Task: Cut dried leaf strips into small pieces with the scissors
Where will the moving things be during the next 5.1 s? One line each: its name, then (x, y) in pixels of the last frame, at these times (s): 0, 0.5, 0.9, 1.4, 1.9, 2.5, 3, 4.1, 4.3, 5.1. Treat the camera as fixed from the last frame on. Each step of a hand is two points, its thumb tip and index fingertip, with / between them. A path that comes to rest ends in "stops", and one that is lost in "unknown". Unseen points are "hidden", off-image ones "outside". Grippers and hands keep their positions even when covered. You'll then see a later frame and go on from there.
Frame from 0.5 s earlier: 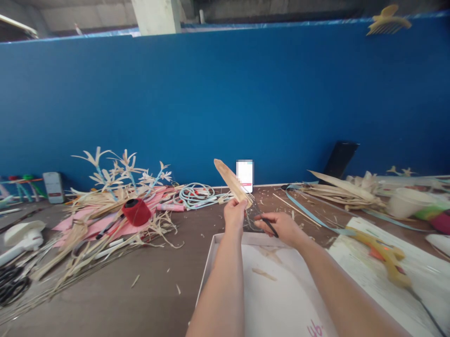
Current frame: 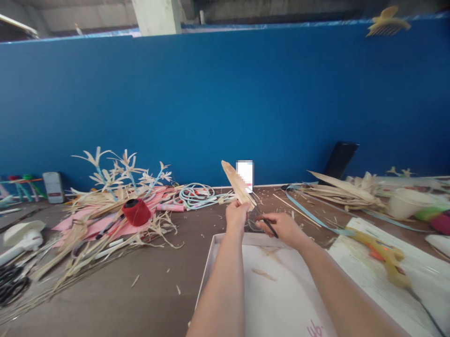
broad dried tan leaf: (237, 184) (239, 185) (242, 186) (244, 187) (241, 186) (231, 184) (261, 187) (222, 183) (222, 188) (218, 189)
black-handled scissors: (264, 220) (265, 220) (266, 219) (266, 219) (267, 219) (273, 213) (275, 209) (261, 221) (261, 220) (267, 216)
left hand: (250, 202)/(247, 205) (252, 204)/(249, 206) (254, 205)/(252, 207) (256, 206)/(253, 208) (254, 205)/(252, 207) (241, 203)/(242, 204) (263, 211)/(262, 212) (241, 197)/(240, 198) stops
right hand: (258, 224)/(255, 221) (258, 223)/(255, 220) (260, 222)/(255, 219) (261, 220)/(259, 223) (261, 223)/(257, 219) (266, 213)/(266, 203) (265, 210)/(265, 202) (257, 228)/(252, 218) (258, 224)/(253, 216) (261, 219)/(259, 213)

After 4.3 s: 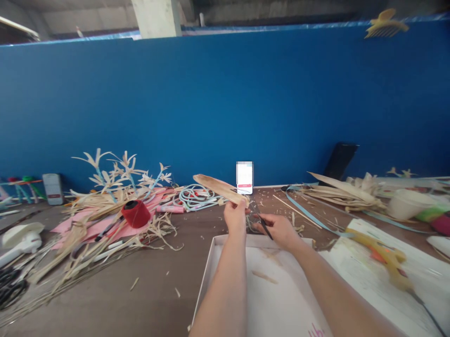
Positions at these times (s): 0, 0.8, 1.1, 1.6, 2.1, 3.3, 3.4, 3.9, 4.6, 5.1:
broad dried tan leaf: (221, 189) (218, 191) (221, 185) (233, 180) (235, 181) (240, 184) (239, 184) (243, 186) (247, 188) (253, 190)
left hand: (243, 199)/(242, 198) (242, 199)/(240, 198) (241, 200)/(241, 199) (247, 203)/(247, 203) (249, 203)/(249, 204) (254, 206)/(253, 208) (254, 207)/(253, 208) (257, 209)/(255, 209) (259, 212)/(257, 211) (259, 214)/(258, 214)

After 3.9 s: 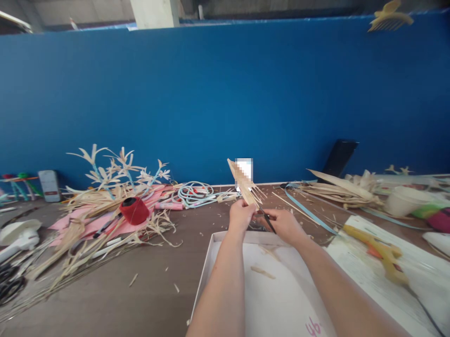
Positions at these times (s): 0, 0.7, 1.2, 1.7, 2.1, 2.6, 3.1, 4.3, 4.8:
broad dried tan leaf: (243, 183) (247, 185) (252, 187) (256, 182) (260, 183) (261, 186) (261, 191) (238, 178) (230, 178)
black-handled scissors: (266, 217) (266, 217) (268, 216) (273, 214) (275, 214) (276, 218) (279, 221) (268, 217) (265, 220)
left hand: (256, 206)/(255, 206) (258, 209)/(257, 207) (259, 211)/(258, 211) (255, 209)/(251, 211) (246, 199)/(244, 205) (240, 194)/(239, 197) (239, 194)/(235, 202) (249, 202)/(245, 202) (248, 198)/(245, 199)
right hand: (262, 218)/(256, 216) (262, 219)/(258, 217) (260, 218)/(257, 215) (264, 215)/(261, 213) (268, 216)/(264, 215) (269, 221)/(265, 220) (272, 226)/(268, 225) (263, 220)/(260, 218) (258, 225)/(255, 221)

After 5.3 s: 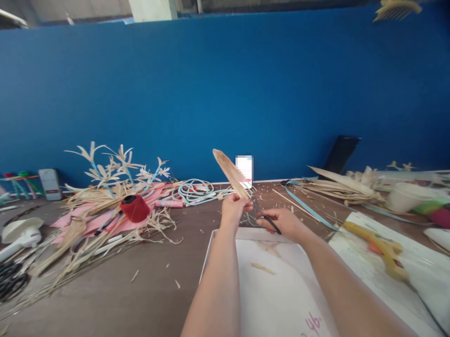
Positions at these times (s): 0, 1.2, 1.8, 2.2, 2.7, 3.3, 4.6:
broad dried tan leaf: (231, 175) (237, 179) (237, 182) (241, 183) (243, 184) (242, 184) (239, 189)

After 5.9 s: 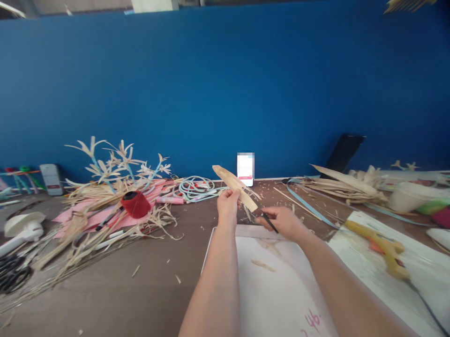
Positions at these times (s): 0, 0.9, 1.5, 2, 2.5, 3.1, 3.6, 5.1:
broad dried tan leaf: (235, 186) (251, 188) (278, 188) (279, 192) (281, 192) (250, 177) (258, 176) (264, 183)
black-handled scissors: (265, 216) (275, 201) (291, 197) (293, 201) (296, 199) (267, 215) (268, 212) (271, 212)
left hand: (240, 189)/(237, 195) (253, 193)/(250, 194) (264, 202)/(263, 203) (266, 196)/(267, 204) (271, 205)/(266, 208) (240, 189)/(240, 192) (244, 188)/(243, 190) (242, 189)/(243, 194)
right hand: (258, 219)/(258, 220) (263, 205)/(263, 199) (279, 194)/(279, 191) (279, 196)/(276, 190) (283, 193)/(281, 191) (258, 217)/(255, 217) (258, 214)/(255, 209) (265, 216)/(262, 215)

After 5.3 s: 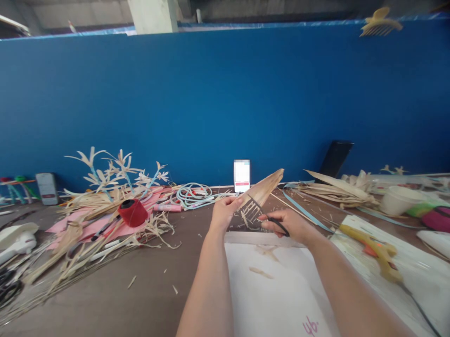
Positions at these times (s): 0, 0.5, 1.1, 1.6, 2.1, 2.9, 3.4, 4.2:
broad dried tan leaf: (260, 191) (250, 186) (218, 187) (216, 190) (216, 193) (216, 187) (226, 179) (232, 180)
left hand: (242, 199)/(242, 203) (249, 207)/(246, 209) (239, 199)/(237, 199) (239, 198)/(237, 198) (242, 198)/(240, 198) (239, 198)/(238, 199) (241, 198)/(242, 202) (244, 200)/(244, 206)

